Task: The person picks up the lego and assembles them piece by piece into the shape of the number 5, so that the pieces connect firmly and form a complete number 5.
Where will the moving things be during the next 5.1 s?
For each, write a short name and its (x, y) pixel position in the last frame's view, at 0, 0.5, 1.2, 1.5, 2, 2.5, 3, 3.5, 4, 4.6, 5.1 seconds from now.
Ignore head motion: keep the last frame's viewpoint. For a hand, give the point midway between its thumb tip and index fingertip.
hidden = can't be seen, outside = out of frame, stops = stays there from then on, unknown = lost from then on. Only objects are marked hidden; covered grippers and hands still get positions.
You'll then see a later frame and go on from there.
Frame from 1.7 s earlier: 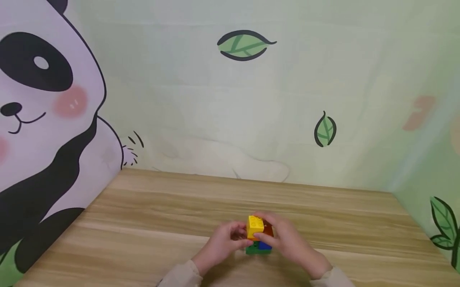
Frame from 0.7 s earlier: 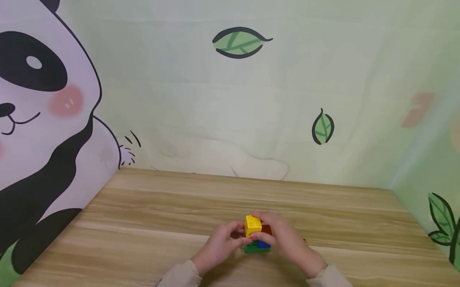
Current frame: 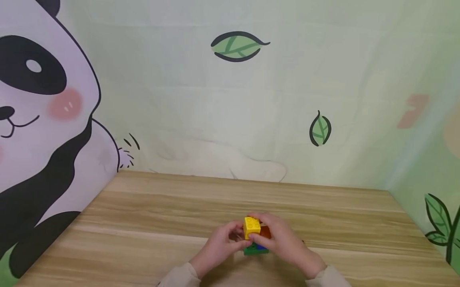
flat brown lego plate: hidden hidden (290, 244) (290, 244) (290, 244) (290, 244) (291, 243) (292, 243) (292, 242) (293, 238) (295, 234)
left hand: (246, 229) (246, 227) (246, 220) stops
right hand: (244, 219) (251, 209) (263, 206) (266, 207) (271, 218) (274, 228) (277, 234) (279, 237) (279, 237) (280, 231) (281, 226)

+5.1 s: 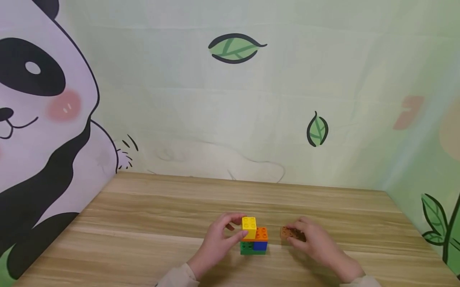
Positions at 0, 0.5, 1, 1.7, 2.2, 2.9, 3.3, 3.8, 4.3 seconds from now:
flat brown lego plate: (292, 234) (292, 231) (292, 227) (283, 222) (270, 220) (258, 223) stops
right hand: (278, 226) (279, 223) (279, 219) (269, 214) (257, 213) (246, 215) stops

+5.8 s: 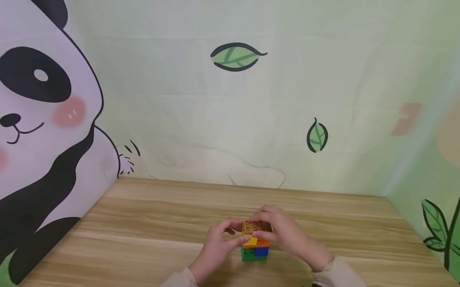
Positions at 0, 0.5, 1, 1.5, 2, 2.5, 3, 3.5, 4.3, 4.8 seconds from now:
right hand: (246, 222) (246, 223) (251, 218) (258, 220) (262, 227) (261, 231) (259, 232) (260, 232) (260, 236) (262, 236)

